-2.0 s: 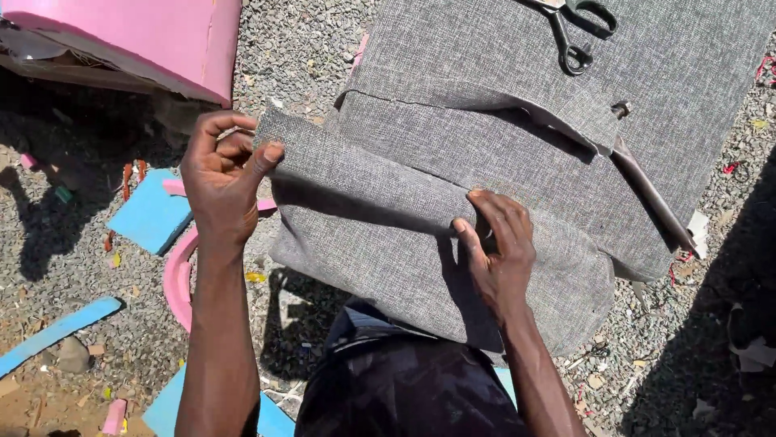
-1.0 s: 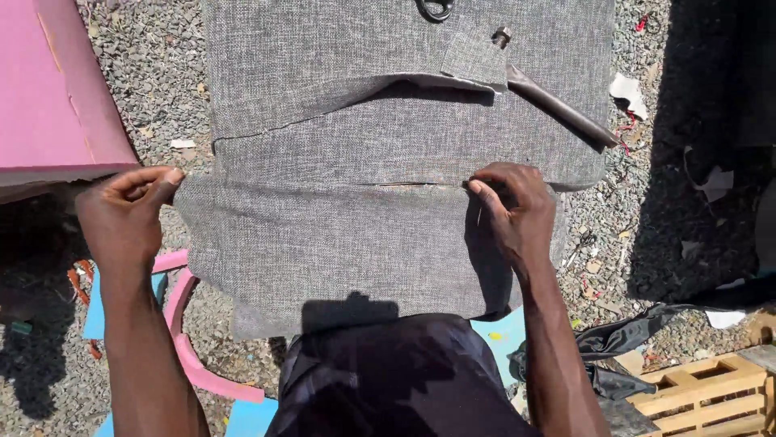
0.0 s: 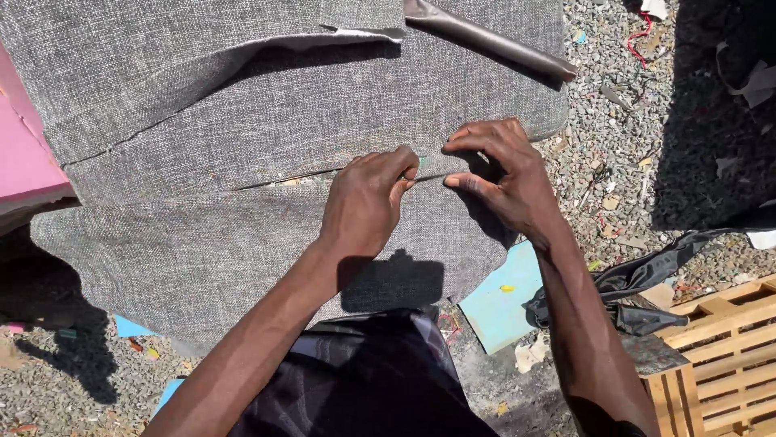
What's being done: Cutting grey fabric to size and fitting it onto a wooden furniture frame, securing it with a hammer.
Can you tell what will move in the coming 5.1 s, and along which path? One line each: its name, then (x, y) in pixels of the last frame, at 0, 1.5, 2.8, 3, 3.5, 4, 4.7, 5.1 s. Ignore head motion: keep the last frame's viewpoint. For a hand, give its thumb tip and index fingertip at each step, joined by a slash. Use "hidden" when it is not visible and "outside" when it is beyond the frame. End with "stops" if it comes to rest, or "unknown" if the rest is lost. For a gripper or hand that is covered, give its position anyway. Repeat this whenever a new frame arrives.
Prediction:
grey fabric panel with white backing: (273, 249) (262, 228) (263, 250) (270, 248) (282, 242) (285, 242) (280, 244) (275, 244)
left hand: (405, 185)/(412, 173) (388, 161)/(377, 151) (238, 190)/(235, 196) (241, 189)/(230, 196) (246, 186)/(217, 191) (249, 186)/(220, 190) (252, 193)/(221, 191) (255, 194)/(224, 190)
right hand: (446, 180)/(448, 149) (454, 145)/(454, 147) (369, 175)/(372, 161) (376, 167)/(389, 151) (421, 156)/(428, 146) (411, 148)/(432, 124) (352, 167)/(379, 112) (422, 183)/(459, 125)

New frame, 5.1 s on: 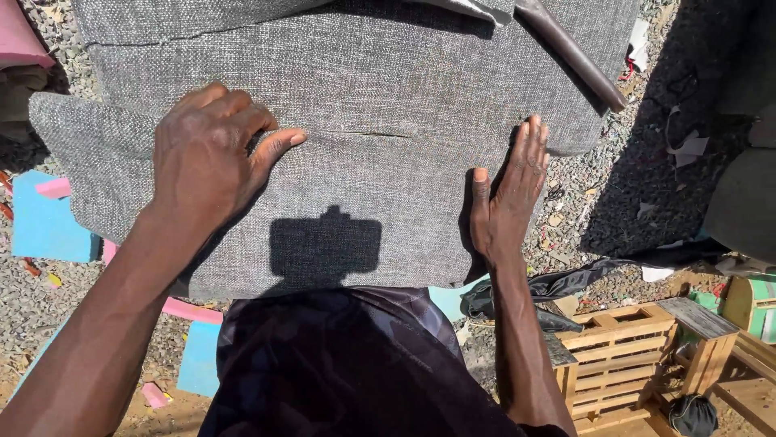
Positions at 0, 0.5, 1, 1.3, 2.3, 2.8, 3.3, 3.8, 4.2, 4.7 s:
grey fabric panel with white backing: (315, 200) (320, 200) (297, 215) (274, 205) (325, 216) (304, 212) (282, 204) (292, 192) (321, 222) (399, 221)
left hand: (306, 142)/(269, 128) (299, 131)/(265, 130) (206, 130)/(149, 124) (156, 126)/(121, 129) (106, 93)/(95, 141) (95, 88)/(96, 135) (100, 90)/(124, 127) (115, 74)/(149, 76) (81, 97)/(102, 129) (426, 327)/(394, 289)
right hand: (478, 175)/(524, 128) (356, 198)/(391, 133) (240, 207)/(265, 116) (203, 208)/(222, 111) (152, 215)/(143, 121) (301, 196)/(344, 124) (265, 231)/(295, 154) (265, 256)/(283, 187) (364, 235)/(391, 183) (435, 258)/(427, 253)

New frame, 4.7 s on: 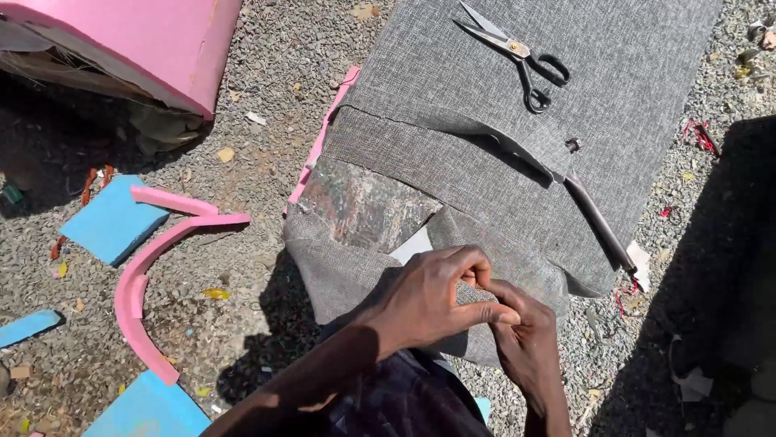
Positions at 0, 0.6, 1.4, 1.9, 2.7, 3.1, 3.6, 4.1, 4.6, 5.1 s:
grey fabric panel with white backing: (479, 267) (612, 323) (637, 318) (576, 311) (585, 321) (607, 306) (604, 300) (601, 283) stops
left hand: (506, 318)/(481, 291) (542, 411)/(507, 411) (616, 405)/(593, 371) (523, 354)/(508, 341) (502, 345)/(471, 315) (504, 355)/(476, 324) (503, 353)/(473, 320) (442, 286)/(416, 270) (405, 234)/(363, 209) (406, 221)/(371, 198)
right hand: (494, 311)/(487, 306) (698, 330)/(682, 300) (746, 293)/(745, 281) (596, 306)/(592, 279) (612, 307)/(613, 284) (538, 345)/(533, 317) (576, 324)/(563, 307) (515, 304)/(520, 270) (476, 273)/(500, 226) (469, 269)/(496, 225)

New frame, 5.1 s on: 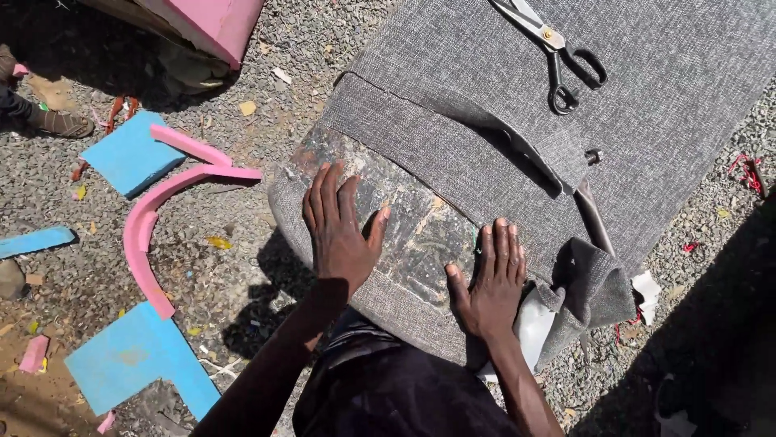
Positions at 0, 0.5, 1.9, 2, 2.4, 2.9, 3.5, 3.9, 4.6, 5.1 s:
grey fabric panel with white backing: (576, 303) (576, 303) (576, 303) (576, 303) (576, 303) (576, 303) (576, 303) (576, 303) (576, 303) (533, 341)
left hand: (388, 206)/(356, 176) (459, 102)/(445, 30) (462, 120)/(432, 58) (456, 124)/(408, 65) (466, 202)/(443, 174) (407, 263)/(384, 234) (412, 260)/(384, 232) (414, 258)/(383, 230) (416, 256)/(388, 230) (417, 241)/(391, 223)
right hand: (447, 268)/(485, 228) (454, 270)/(489, 229) (461, 278)/(485, 237) (460, 279)/(485, 239) (454, 277)/(482, 236) (455, 275)/(484, 232) (460, 274)/(480, 230) (427, 241)/(452, 186) (433, 237)/(438, 197) (514, 274)/(515, 255)

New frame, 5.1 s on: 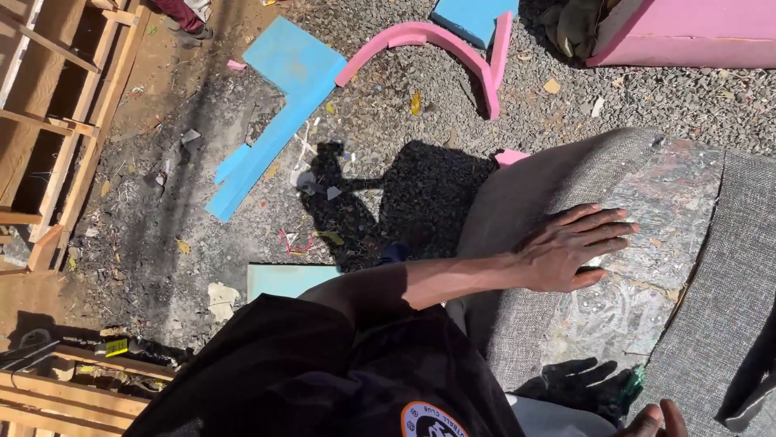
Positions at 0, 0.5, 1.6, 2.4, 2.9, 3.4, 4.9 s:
grey fabric panel with white backing: (564, 421) outside outside (560, 436) stops
left hand: (611, 273)/(632, 241) (618, 267)/(641, 237) (614, 263)/(634, 235) (619, 260)/(641, 228) (614, 261)/(638, 235) (658, 219)/(665, 213) (691, 200)/(728, 213)
right hand: (652, 380)/(668, 376) outside outside (657, 392)/(691, 405) (568, 296)/(603, 296) (571, 300)/(602, 300) (696, 217)/(720, 218)

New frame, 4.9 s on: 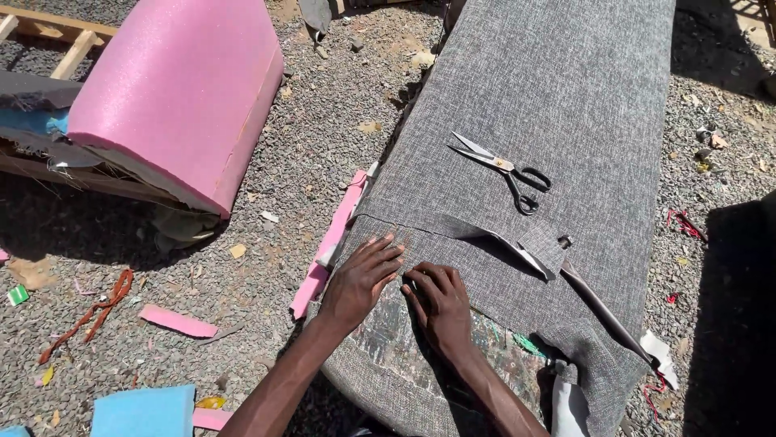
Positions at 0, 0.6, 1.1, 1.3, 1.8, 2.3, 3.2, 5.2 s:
metal hammer with bolt head: (597, 306) (597, 306) (597, 306) (597, 306) (597, 306) (597, 306) (597, 306) (595, 377)
left hand: (387, 276)/(403, 261) (401, 276)/(402, 270) (389, 265)/(400, 264) (388, 264)/(398, 266) (389, 267)/(397, 265) (395, 273)/(397, 275) (380, 271)/(398, 269) (377, 283)/(392, 274)
right hand: (406, 292)/(408, 273) (410, 289)/(410, 275) (419, 266)/(419, 263) (420, 267)/(420, 266) (411, 275)/(412, 271) (408, 289)/(405, 277) (422, 285)/(414, 275) (592, 396)/(533, 354)

